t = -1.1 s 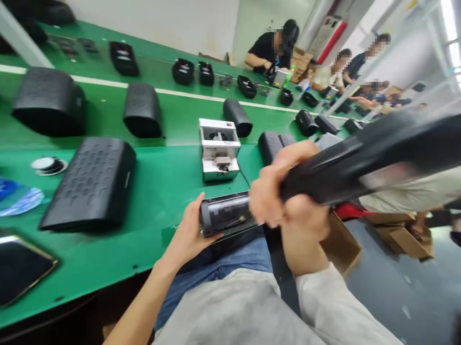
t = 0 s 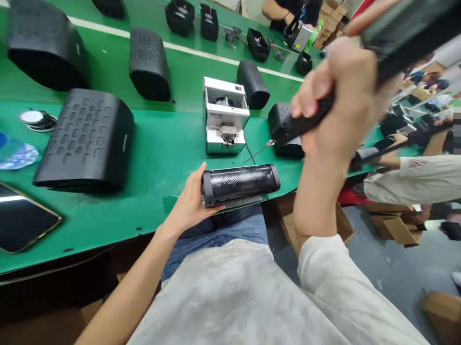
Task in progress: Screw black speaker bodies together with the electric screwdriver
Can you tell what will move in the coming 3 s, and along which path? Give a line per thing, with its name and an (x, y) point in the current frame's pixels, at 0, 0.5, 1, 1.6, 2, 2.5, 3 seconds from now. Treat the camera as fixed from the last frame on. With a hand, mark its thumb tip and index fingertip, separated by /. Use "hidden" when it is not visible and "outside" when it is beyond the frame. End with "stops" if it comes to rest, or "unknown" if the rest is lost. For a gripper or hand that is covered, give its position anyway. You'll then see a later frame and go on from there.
black electric screwdriver: (371, 65) (415, 168) (347, 171) (367, 151) outside (289, 9) (279, 5)
right hand: (330, 49)/(350, 36) (383, 140)/(406, 144) (297, 176)/(309, 169) (313, 165)/(326, 155) outside/(313, 23) (243, 7)/(257, 27) (230, 9)/(249, 29)

